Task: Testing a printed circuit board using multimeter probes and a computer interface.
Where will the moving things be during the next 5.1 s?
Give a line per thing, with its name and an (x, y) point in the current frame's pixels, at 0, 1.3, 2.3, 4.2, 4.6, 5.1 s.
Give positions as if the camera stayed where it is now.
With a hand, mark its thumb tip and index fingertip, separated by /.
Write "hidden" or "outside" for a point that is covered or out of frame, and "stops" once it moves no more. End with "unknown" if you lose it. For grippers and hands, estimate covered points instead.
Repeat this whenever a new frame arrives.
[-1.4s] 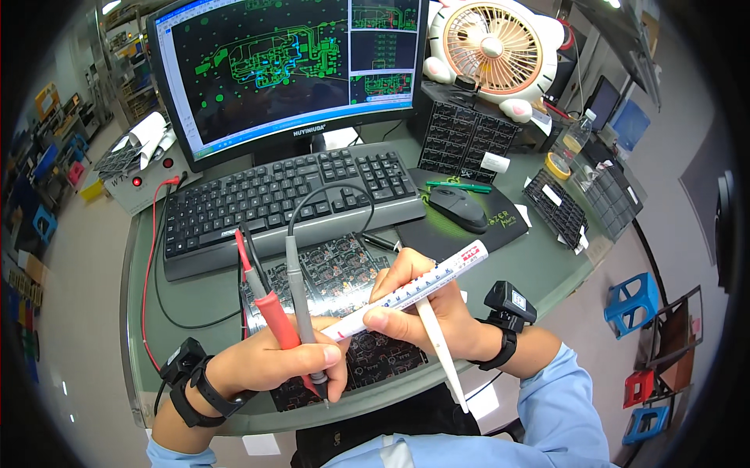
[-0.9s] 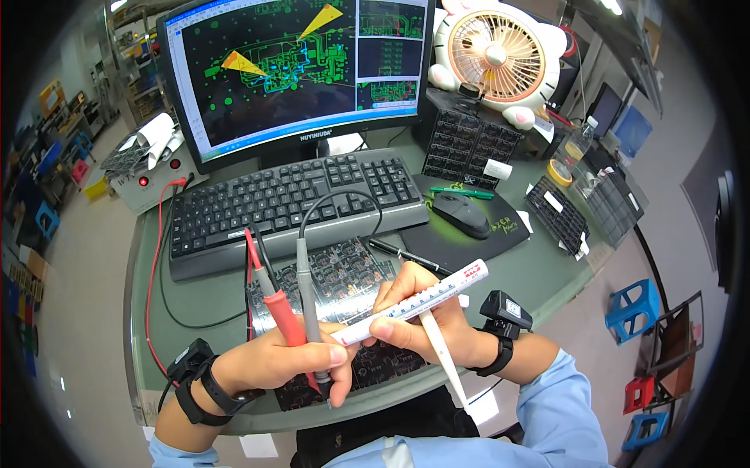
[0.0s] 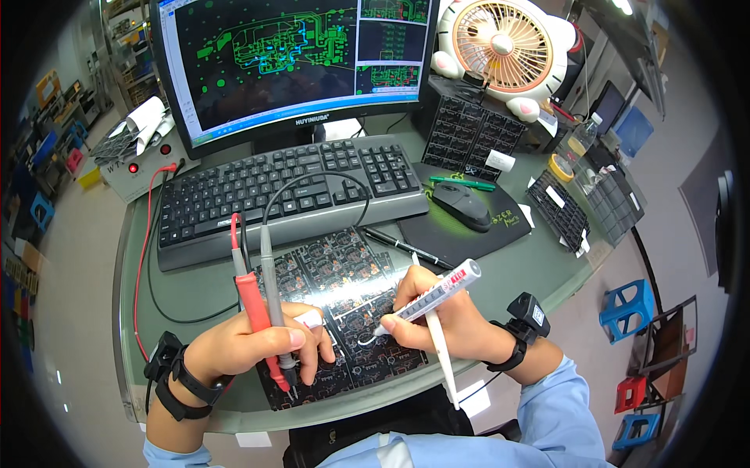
white paint marker: (431, 298) (380, 148) (370, 247) (337, 265) (326, 267) (432, 181)
red multimeter probe: (258, 318) (224, 238) (223, 336) (248, 337) stops
gray multimeter probe: (273, 302) (231, 217) (225, 315) (259, 321) stops
white craft knife with yellow tip: (441, 349) (411, 216) (402, 304) (396, 298) (378, 310) (453, 218)
black circuit board panel with white label: (339, 316) (308, 230) (329, 308) stops
left hand: (305, 332)/(314, 370) (210, 198)/(259, 242) (257, 341)/(282, 365) (289, 350)/(295, 370) (287, 344)/(297, 369) (287, 352)/(290, 376)
right hand: (382, 329)/(405, 316) (322, 141)/(330, 130) (341, 265)/(332, 236) (311, 291)/(320, 280) (295, 291)/(310, 287) (411, 187)/(425, 191)

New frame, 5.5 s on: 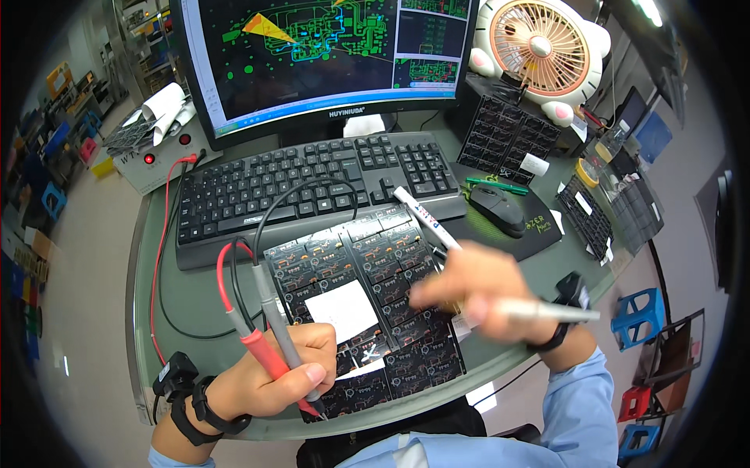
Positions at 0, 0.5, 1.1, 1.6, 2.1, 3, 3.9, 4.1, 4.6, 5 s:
red multimeter probe: (272, 362) (275, 362) (272, 362) (273, 365) (275, 365) (275, 357) (128, 291) (184, 320) (253, 354) (228, 306)
gray multimeter probe: (282, 335) (284, 333) (284, 336) (285, 339) (280, 338) (279, 330) (123, 270) (179, 294) (257, 326) (218, 285)
white craft knife with yellow tip: (541, 311) (454, 377) (454, 387) (454, 383) (492, 268) (447, 216) (337, 225) (435, 175) (481, 214) (488, 217)
black circuit board panel with white label: (363, 311) (363, 311) (363, 311) (363, 311) (363, 311) (363, 311) (204, 178) (323, 227) (379, 281) (395, 289)
left hand: (322, 372)/(316, 391) (322, 368)/(317, 394) (325, 372)/(318, 392) (328, 374)/(319, 394) (321, 371)/(316, 390) (311, 358)/(311, 382) (113, 254)/(151, 304) (189, 308)/(238, 351) (285, 353)/(307, 380) (253, 284)/(264, 296)
right hand: (461, 303)/(428, 287) (403, 374)/(408, 362) (408, 372)/(422, 368) (409, 367)/(425, 363) (438, 259)/(433, 243) (425, 185)/(429, 186) (309, 211)/(309, 206) (390, 160)/(377, 175) (433, 202)/(431, 203) (435, 212)/(432, 210)

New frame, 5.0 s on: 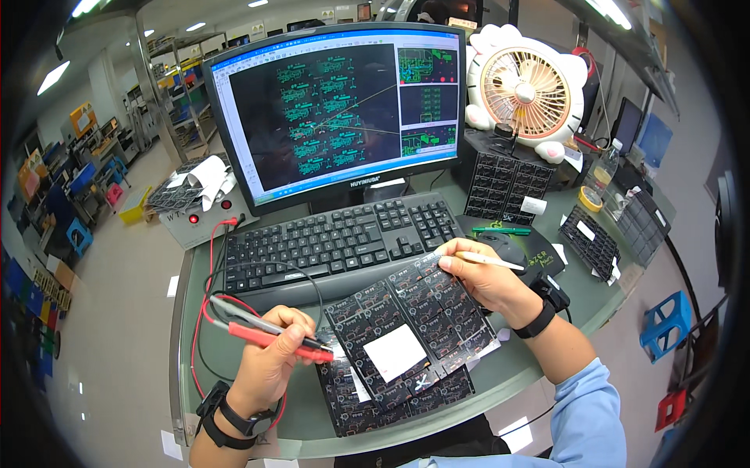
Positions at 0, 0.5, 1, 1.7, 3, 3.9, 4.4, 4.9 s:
red multimeter probe: (275, 342) (299, 354) (303, 374) (309, 387) (315, 385) (306, 371) (318, 353) (322, 359)
gray multimeter probe: (267, 325) (285, 334) (299, 353) (309, 357) (315, 352) (404, 290) (461, 300) (461, 323)
white craft knife with yellow tip: (486, 260) (483, 262) (457, 325) (425, 341) (385, 316) (461, 273) (495, 299) (483, 329)
black circuit board panel with white label: (410, 328) (409, 338) (395, 353) (392, 356) (392, 356) (389, 349) (399, 349) (399, 349)
left hand: (296, 324)/(304, 334) (318, 351)/(329, 341) (317, 369)/(343, 381) (332, 381)/(360, 398) (336, 378)/(363, 393) (321, 351)/(359, 372) (294, 318)/(349, 351) (302, 328)/(348, 362)
right hand: (441, 261)/(439, 260) (438, 266)/(436, 265) (418, 311)/(430, 301) (374, 349)/(390, 331) (376, 337)/(371, 294) (389, 280)/(405, 280) (447, 309)/(455, 301) (438, 337)/(448, 324)

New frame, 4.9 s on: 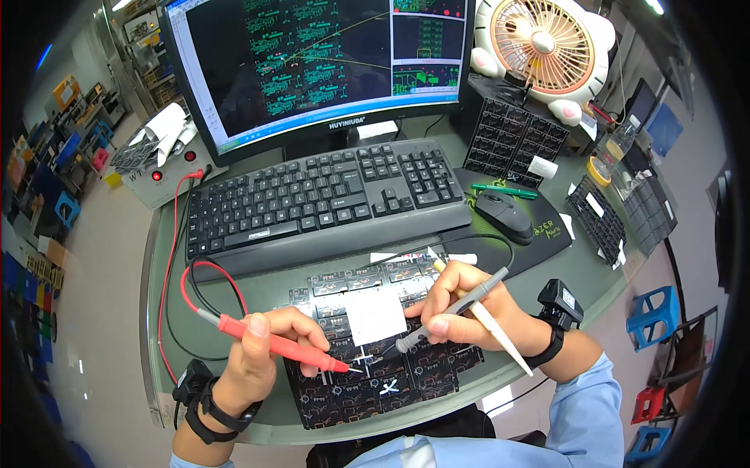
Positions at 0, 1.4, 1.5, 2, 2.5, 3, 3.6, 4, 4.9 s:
red multimeter probe: (285, 346) (269, 350) stops
gray multimeter probe: (456, 308) (450, 323) (450, 322) (449, 322) (450, 322) (450, 320) stops
white craft knife with yellow tip: (483, 317) (474, 328) (474, 328) (474, 329) (474, 330) (475, 329) (476, 321) stops
left hand: (256, 312)/(318, 345) (311, 348)/(294, 337) (312, 348)/(294, 336) (318, 352)/(303, 342) stops
right hand: (427, 323)/(440, 306) (421, 347)/(430, 321) (421, 346)/(430, 322) (419, 346)/(430, 322) (420, 346)/(428, 323) (422, 344)/(430, 320) (420, 330)/(431, 313) (421, 340)/(432, 320) (423, 332)/(435, 316)

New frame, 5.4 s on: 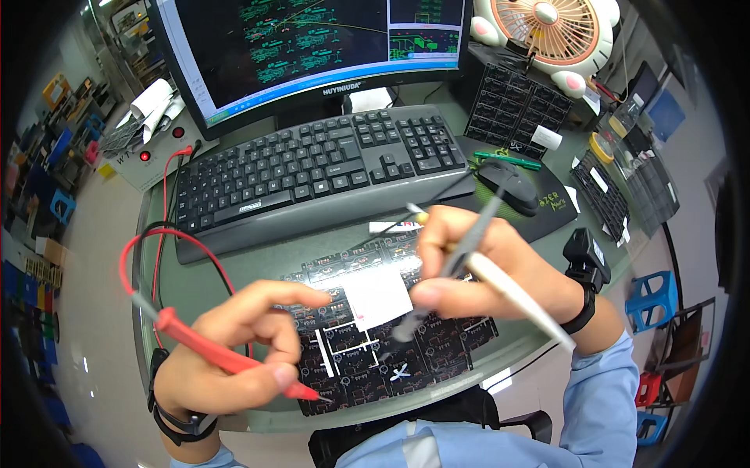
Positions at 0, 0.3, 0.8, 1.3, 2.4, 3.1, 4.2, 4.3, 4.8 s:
red multimeter probe: (230, 358) (238, 340) (241, 362) (247, 365) hidden (249, 360) (219, 350) (219, 350) (224, 359)
gray multimeter probe: (454, 262) (245, 304) (246, 329) (250, 330) hidden (253, 320) (222, 319) (222, 319) (228, 328)
white craft knife with yellow tip: (495, 277) (491, 296) (466, 329) (466, 330) (467, 329) (465, 326) (466, 332) stops
left hand: (305, 365)/(318, 309) (276, 355)/(293, 387) (285, 375)/(321, 398) (294, 376)/(324, 397) unknown
right hand: (413, 300)/(435, 276) (426, 330)/(377, 314) (414, 353)/(418, 334) (414, 352)/(421, 333) (416, 351)/(420, 334) (414, 348)/(418, 332) (417, 352)/(424, 336) stops

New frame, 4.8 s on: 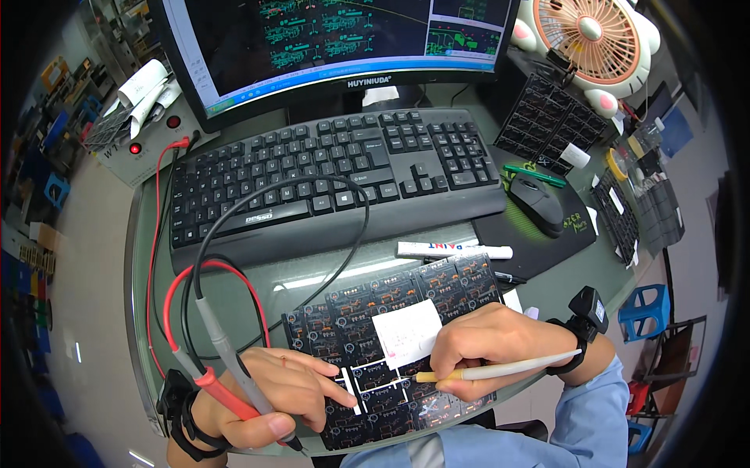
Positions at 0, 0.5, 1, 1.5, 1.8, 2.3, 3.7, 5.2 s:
left hand: (287, 422)/(308, 429) (292, 415)/(302, 428) (288, 413)/(298, 428) (293, 415)/(299, 429) (293, 414)/(300, 431) (293, 414)/(299, 430) (293, 415)/(299, 429) (307, 425)/(313, 439)

